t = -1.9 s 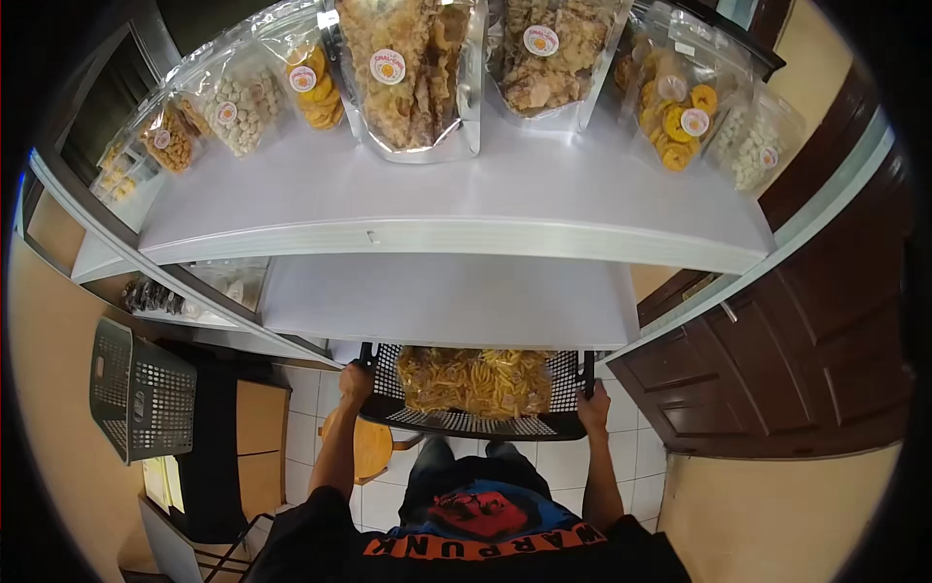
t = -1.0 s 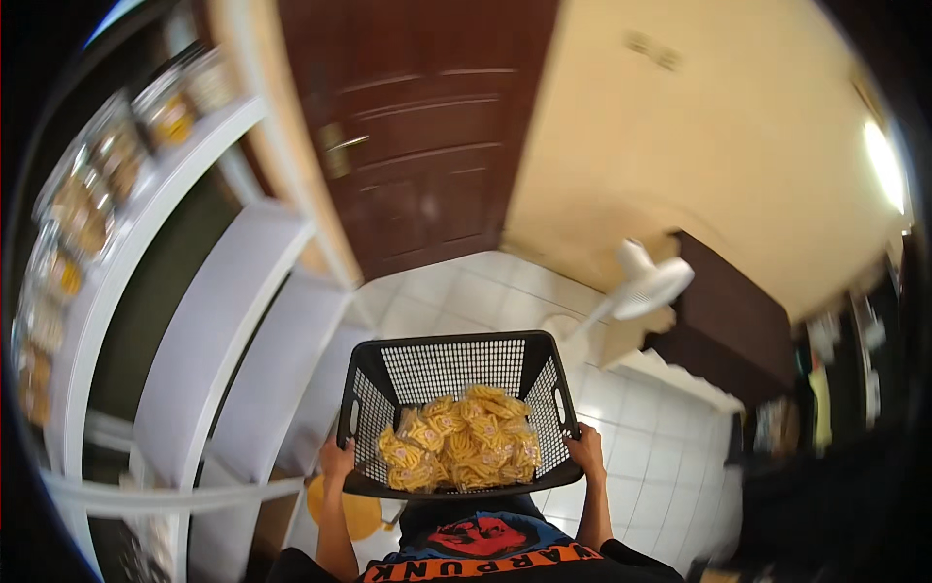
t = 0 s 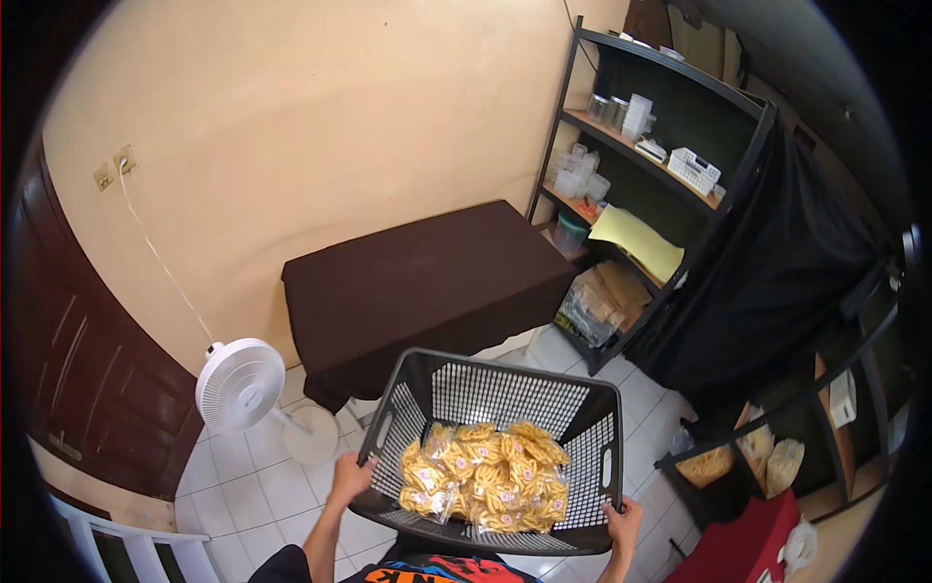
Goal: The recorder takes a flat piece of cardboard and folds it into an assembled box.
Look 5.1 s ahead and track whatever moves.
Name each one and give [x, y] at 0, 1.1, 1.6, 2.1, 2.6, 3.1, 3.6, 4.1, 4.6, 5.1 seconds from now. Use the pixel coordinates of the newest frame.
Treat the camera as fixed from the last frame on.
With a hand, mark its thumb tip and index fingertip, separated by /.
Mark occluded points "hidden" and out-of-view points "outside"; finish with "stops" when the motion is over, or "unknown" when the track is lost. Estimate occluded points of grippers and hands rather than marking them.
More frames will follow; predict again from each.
black plastic basket of snack packets: [489, 455] [372, 354] [373, 276] [347, 319] [292, 337] [279, 322] [284, 304] stops
left hand: [372, 458]/[365, 460] [255, 387]/[257, 402] [270, 212]/[264, 229] [237, 291]/[238, 303] [166, 307]/[167, 315] [155, 327]/[162, 315] [167, 330]/[180, 312] [195, 391]/[207, 401] [257, 515]/[256, 515] outside
right hand: [605, 507]/[607, 502] [516, 303]/[511, 296] [484, 170]/[480, 167] [404, 244]/[402, 238] [310, 253]/[318, 251] [235, 325]/[247, 327] [243, 501]/[254, 507] outside outside outside

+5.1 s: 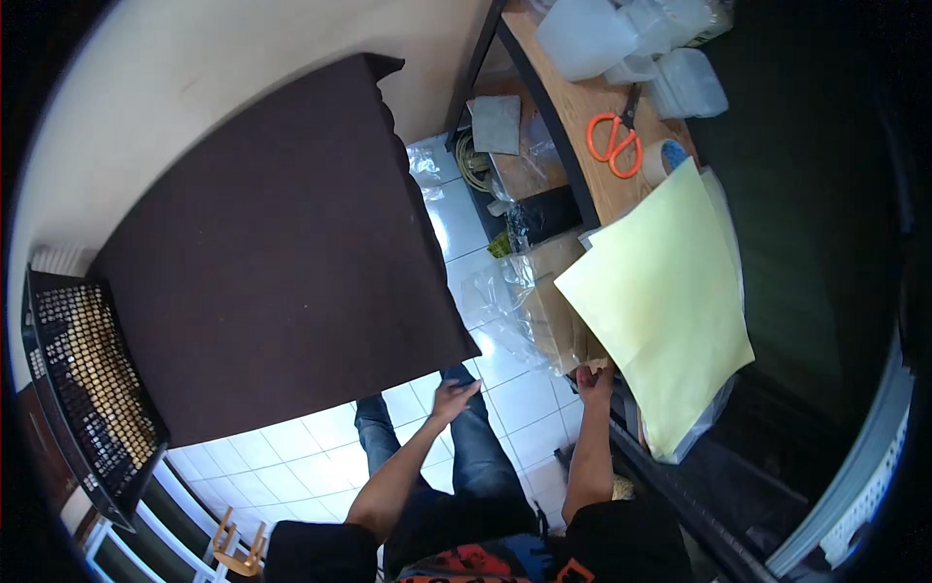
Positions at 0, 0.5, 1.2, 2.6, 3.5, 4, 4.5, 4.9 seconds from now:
plastic-wrapped pack of flat cardboard: [545, 303] [536, 305] [543, 309] [507, 326] [380, 477] [169, 373] [217, 326] [217, 326]
black bag pack with yellow print: [545, 216] [545, 216] [545, 216] [545, 216] [545, 216] [545, 216] [545, 216] [507, 251]
small brown cardboard pieces: [587, 343] [561, 311] [575, 350] [532, 324] [580, 368] [568, 353] [561, 312] [561, 312]
left hand: [464, 389]/[438, 384] [513, 325]/[498, 321] [523, 341]/[523, 343] [470, 375]/[463, 367] outside [201, 524]/[194, 495] [278, 469]/[293, 481] [510, 408]/[504, 405]
right hand: [591, 358]/[578, 364] [580, 334]/[575, 343] [597, 359]/[591, 352] [556, 342]/[553, 333] [580, 362]/[575, 351] [584, 370]/[576, 353] [553, 319]/[541, 318] [538, 320]/[529, 321]

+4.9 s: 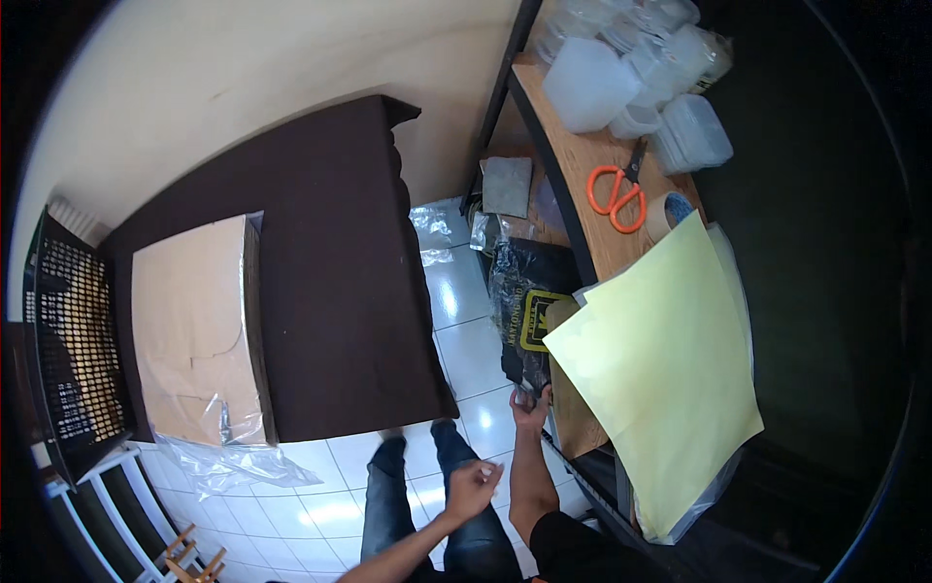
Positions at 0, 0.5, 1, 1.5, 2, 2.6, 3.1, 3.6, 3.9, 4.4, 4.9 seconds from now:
plastic-wrapped pack of flat cardboard: [201, 335] [201, 335] [201, 335] [201, 335] [201, 335] [201, 335] [201, 335] [201, 335] [201, 335] [201, 335] [162, 364]
black bag pack with yellow print: [530, 313] [541, 325] [535, 362] [420, 535] [390, 576] outside [497, 576] [762, 432] [693, 455] [705, 440] [705, 440]
small brown cardboard pieces: [574, 386] [574, 386] [613, 366] hidden hidden hidden hidden hidden hidden hidden hidden
left hand: [500, 472]/[494, 469] [548, 348]/[533, 341] [534, 426]/[534, 423] outside unknown
right hand: [551, 386]/[542, 386] [539, 422]/[530, 422] [591, 373]/[611, 356] [503, 514]/[477, 502] unknown

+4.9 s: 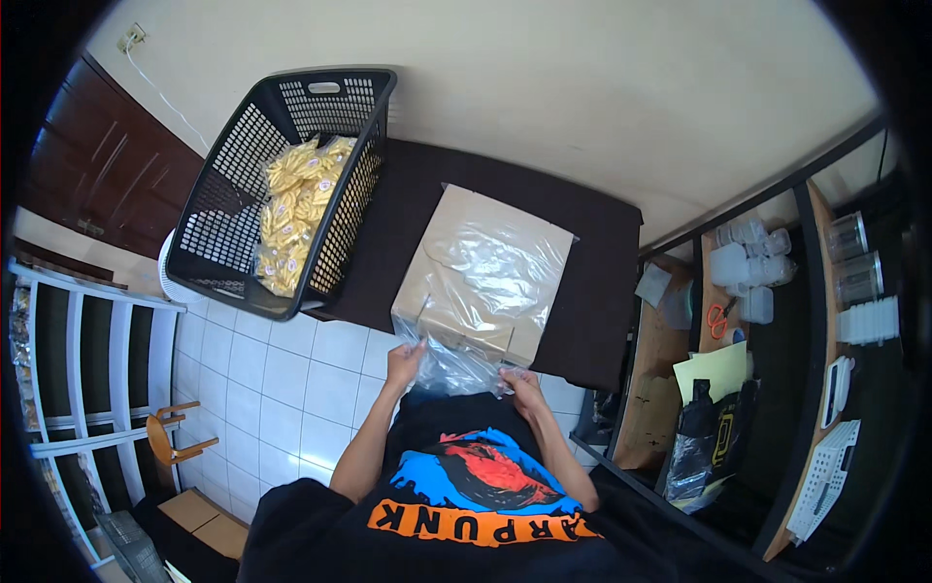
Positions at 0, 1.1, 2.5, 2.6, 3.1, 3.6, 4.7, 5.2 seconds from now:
plastic-wrapped pack of flat cardboard: [484, 280] [532, 253] [535, 251] [543, 258] [543, 256] [549, 249] [559, 269] [565, 260]
flat cardboard box blank: hidden hidden hidden hidden hidden hidden [612, 334] [728, 424]
left hand: [426, 342]/[420, 355] [581, 329]/[576, 322] [602, 365]/[597, 362] [629, 363]/[627, 360] [504, 218]/[491, 196] [500, 212]/[483, 189] [544, 275]/[535, 249] [537, 292]/[534, 263]
right hand: [501, 371]/[499, 372] [639, 315]/[637, 318] [583, 292]/[596, 288] [587, 282]/[615, 277] [599, 278]/[624, 270] [607, 269]/[608, 268] [632, 372]/[636, 364] [726, 484]/[742, 466]

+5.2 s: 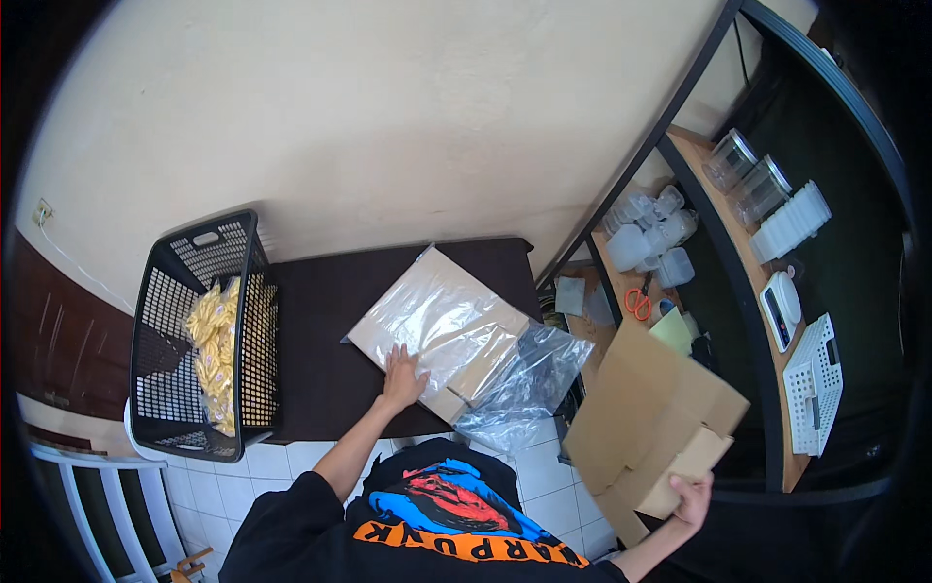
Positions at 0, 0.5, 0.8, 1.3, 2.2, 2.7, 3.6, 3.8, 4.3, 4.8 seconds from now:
plastic-wrapped pack of flat cardboard: [444, 335] [348, 349] [348, 349] [467, 338] [458, 318] [484, 314] [596, 410] [600, 424] [579, 450] [590, 467]
flat cardboard box blank: [652, 426] [483, 289] [364, 349] [368, 369] [393, 371] [396, 362] [358, 357] [354, 351] [346, 328] [346, 328]
left hand: [425, 377]/[414, 352] [394, 384]/[415, 359] [335, 387]/[332, 369] [327, 423]/[322, 402] [350, 425]/[347, 404] [343, 423]/[342, 399] [348, 407]/[327, 401] [341, 398]/[320, 385] [400, 414]/[380, 391] [423, 448]/[407, 404]
right hand: [672, 481]/[686, 455] [516, 377]/[522, 351] [446, 369]/[446, 368] [460, 381]/[497, 392] [468, 369]/[478, 370] [476, 364]/[482, 360] [599, 451]/[607, 438] [605, 466]/[601, 462] [588, 491]/[586, 482] [591, 514]/[587, 502]

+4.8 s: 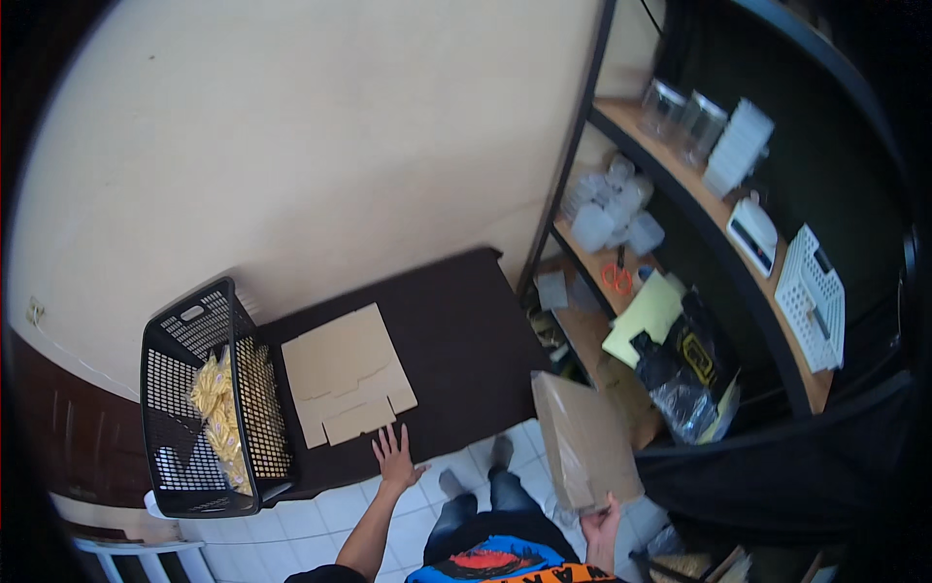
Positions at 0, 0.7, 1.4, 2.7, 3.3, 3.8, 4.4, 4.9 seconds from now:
plastic-wrapped pack of flat cardboard: [585, 445] [624, 379] [568, 376] [651, 359] [492, 392] [433, 491] [303, 388] [228, 406]
clear packet of yellow snacks: hidden hidden hidden hidden hidden hidden [168, 447] [204, 424]
left hand: [427, 467]/[401, 427] [466, 432]/[435, 397] [473, 437]/[431, 403] [582, 380]/[582, 377] [442, 456]/[434, 443] [422, 554]/[372, 529] [165, 440]/[158, 440] [188, 422]/[194, 420]
right hand: [610, 492]/[605, 482] [646, 417]/[639, 414] [623, 415]/[606, 411] [671, 427]/[680, 404] [555, 447]/[555, 423] [538, 487]/[516, 472] [343, 481]/[342, 440] [177, 453]/[195, 436]

